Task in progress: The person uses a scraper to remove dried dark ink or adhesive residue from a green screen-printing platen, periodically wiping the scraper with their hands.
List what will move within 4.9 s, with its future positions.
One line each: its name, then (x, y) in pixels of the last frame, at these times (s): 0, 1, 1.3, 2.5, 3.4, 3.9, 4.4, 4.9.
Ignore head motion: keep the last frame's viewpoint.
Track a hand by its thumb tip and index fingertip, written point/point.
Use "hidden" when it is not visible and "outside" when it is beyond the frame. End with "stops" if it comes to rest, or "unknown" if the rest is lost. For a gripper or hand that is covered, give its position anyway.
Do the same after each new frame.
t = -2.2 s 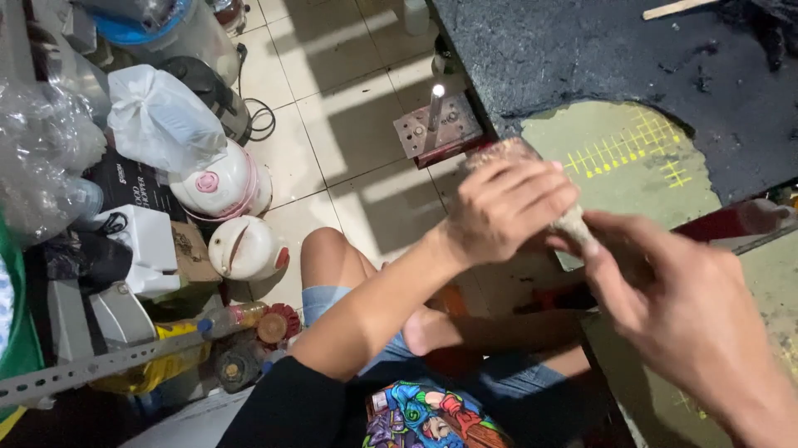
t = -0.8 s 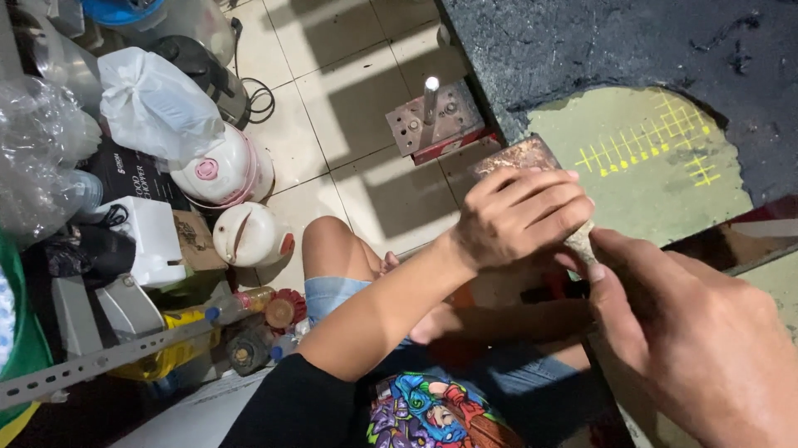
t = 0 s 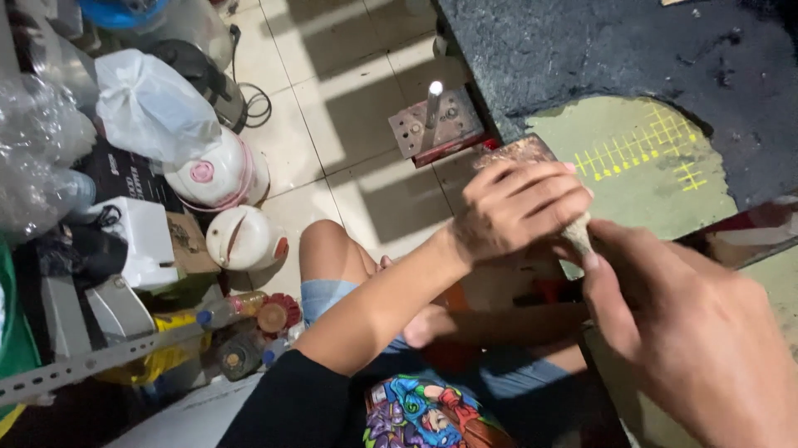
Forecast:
rusty metal scraper with paint-crusted white and green handle: (561, 218) (564, 219) (557, 217) (605, 186) (592, 171) (591, 177) (597, 172) (587, 173)
left hand: (583, 215)/(587, 199) (589, 227)/(584, 204) (567, 196)/(569, 204) (600, 226)/(613, 177) (594, 196)/(610, 149) (592, 200)/(606, 157) (590, 167)/(611, 150) (588, 197)/(601, 155)
right hand: (595, 266)/(598, 229) (604, 268)/(599, 234) (593, 262)/(590, 232) (636, 234)/(631, 196) (617, 221)/(616, 180) (624, 219)/(613, 183) (622, 224)/(626, 180) (617, 218)/(609, 184)

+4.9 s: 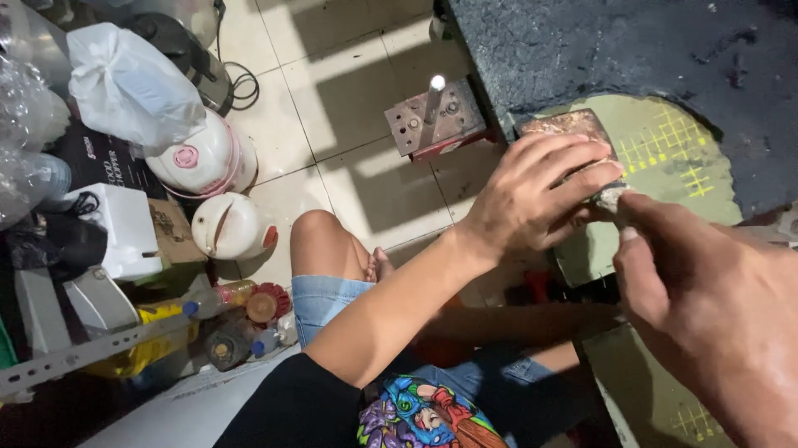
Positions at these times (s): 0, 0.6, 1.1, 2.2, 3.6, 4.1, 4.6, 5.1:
rusty metal scraper with paint-crusted white and green handle: (600, 188) (604, 194) (600, 183) (601, 182) (557, 247) (561, 236) (552, 230) (568, 244)
left hand: (601, 214)/(616, 169) (601, 195)/(622, 170) (603, 186)/(620, 162) (584, 170)/(616, 157) (543, 237)/(568, 225) (551, 221)/(564, 220) (531, 219)/(556, 206) (558, 230)/(579, 221)
right hand: (630, 237)/(622, 199) (634, 244)/(626, 206) (627, 226)/(629, 193) (648, 222)/(631, 193) (592, 298)/(593, 258) (598, 278)/(597, 246) (584, 270)/(582, 242) (598, 292)/(602, 258)

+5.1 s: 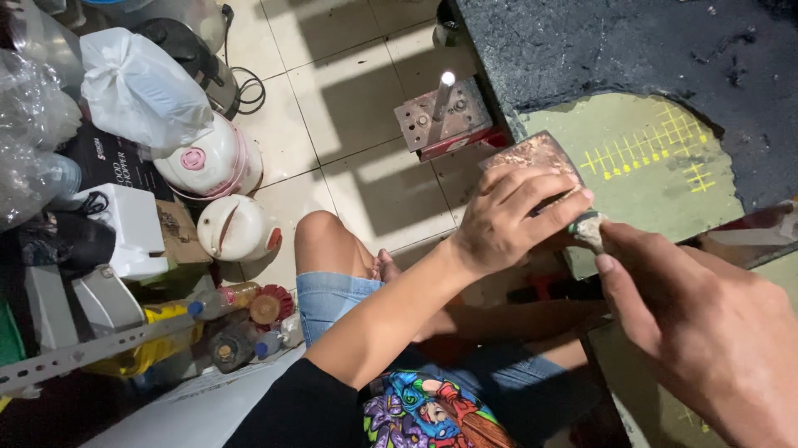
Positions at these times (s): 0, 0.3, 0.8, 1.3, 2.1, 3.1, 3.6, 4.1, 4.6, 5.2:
rusty metal scraper with paint-crusted white and green handle: (577, 218) (572, 211) (558, 182) (582, 218) (554, 204) (622, 182) (616, 185) (621, 185) (614, 176) (606, 167)
left hand: (567, 203)/(588, 194) (566, 195)/(580, 188) (557, 172)/(569, 159) (576, 206)/(592, 193) (552, 185)/(564, 184) (629, 224)/(638, 158) (629, 216)/(628, 165) (635, 217)/(637, 163) (625, 205)/(626, 152) (618, 201)/(619, 146)
right hand: (607, 265)/(610, 233) (607, 252)/(603, 225) (589, 221)/(589, 197) (614, 268)/(612, 236) (584, 250)/(581, 218) (656, 230)/(641, 198) (650, 222)/(634, 200) (658, 224)/(644, 196) (650, 211)/(634, 181) (638, 198)/(630, 175)

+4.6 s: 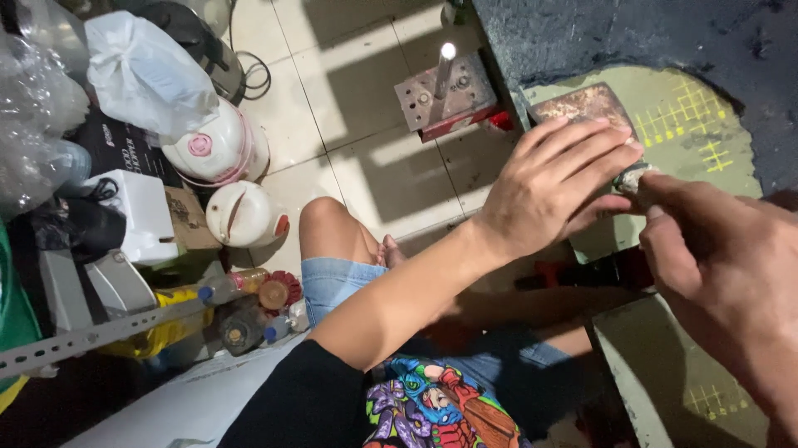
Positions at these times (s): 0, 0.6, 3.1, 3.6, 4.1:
rusty metal scraper with paint-crusted white and green handle: (623, 173) (615, 163) outside (521, 28) (551, 61)
left hand: (635, 204)/(638, 148) (628, 200)/(631, 140) (496, 123)/(493, 39) (494, 160)/(491, 67) (513, 209)/(531, 108)
right hand: (662, 210)/(646, 178) (649, 197)/(641, 172) outside outside outside

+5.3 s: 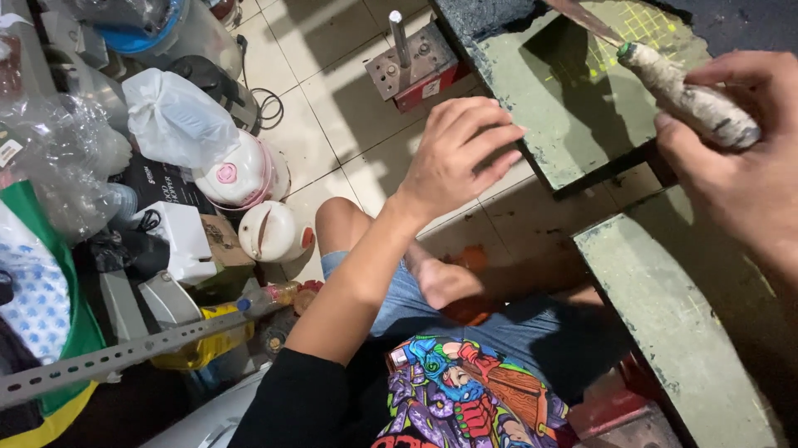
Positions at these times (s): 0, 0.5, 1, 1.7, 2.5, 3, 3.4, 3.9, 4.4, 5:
rusty metal scraper with paint-crusted white and green handle: (627, 52) (608, 97) (619, 112) (616, 119) (618, 141) (609, 135) (604, 133) (601, 130) (597, 129) (603, 105)
left hand: (519, 153)/(519, 135) (533, 161)/(534, 160) (544, 41)/outside (625, 151)/(663, 71) (620, 129)/(646, 114) (608, 121)/(631, 114) (602, 137)/(627, 113) (610, 116)/(617, 113) (612, 124)/(622, 106) (580, 118)/(600, 75)
right hand: (666, 117)/(705, 75) (632, 170)/(651, 140) (631, 176)/(644, 117) (726, 148)/(711, 125) (649, 196)/(666, 148) (630, 203)/(652, 153) (613, 207)/(639, 151) (617, 211)/(647, 151) (607, 212)/(641, 151) (613, 205)/(652, 148)

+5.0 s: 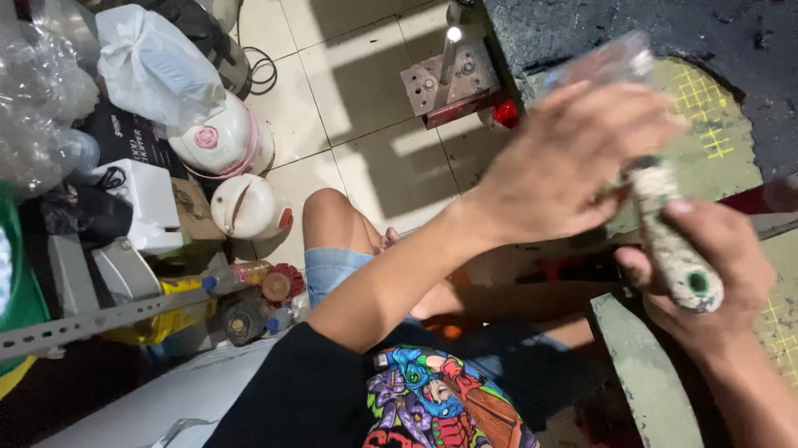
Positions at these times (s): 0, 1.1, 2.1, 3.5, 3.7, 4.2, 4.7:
rusty metal scraper with paint-crusted white and green handle: (641, 156) (651, 166) (659, 157) (657, 182) (689, 174) (678, 176) (675, 174)
left hand: (617, 165)/(650, 128) (517, 91)/(510, 122) (556, 75)/(582, 95) (610, 57)/(613, 36) (596, 75)/(615, 66) (605, 68)/(603, 71) outside/(598, 12)
right hand: (629, 254)/(679, 206) (626, 244)/(670, 198) (632, 233)/(676, 193) (636, 238)/(698, 210) (666, 222)/(710, 199) (656, 226)/(697, 200) (649, 224)/(691, 199)

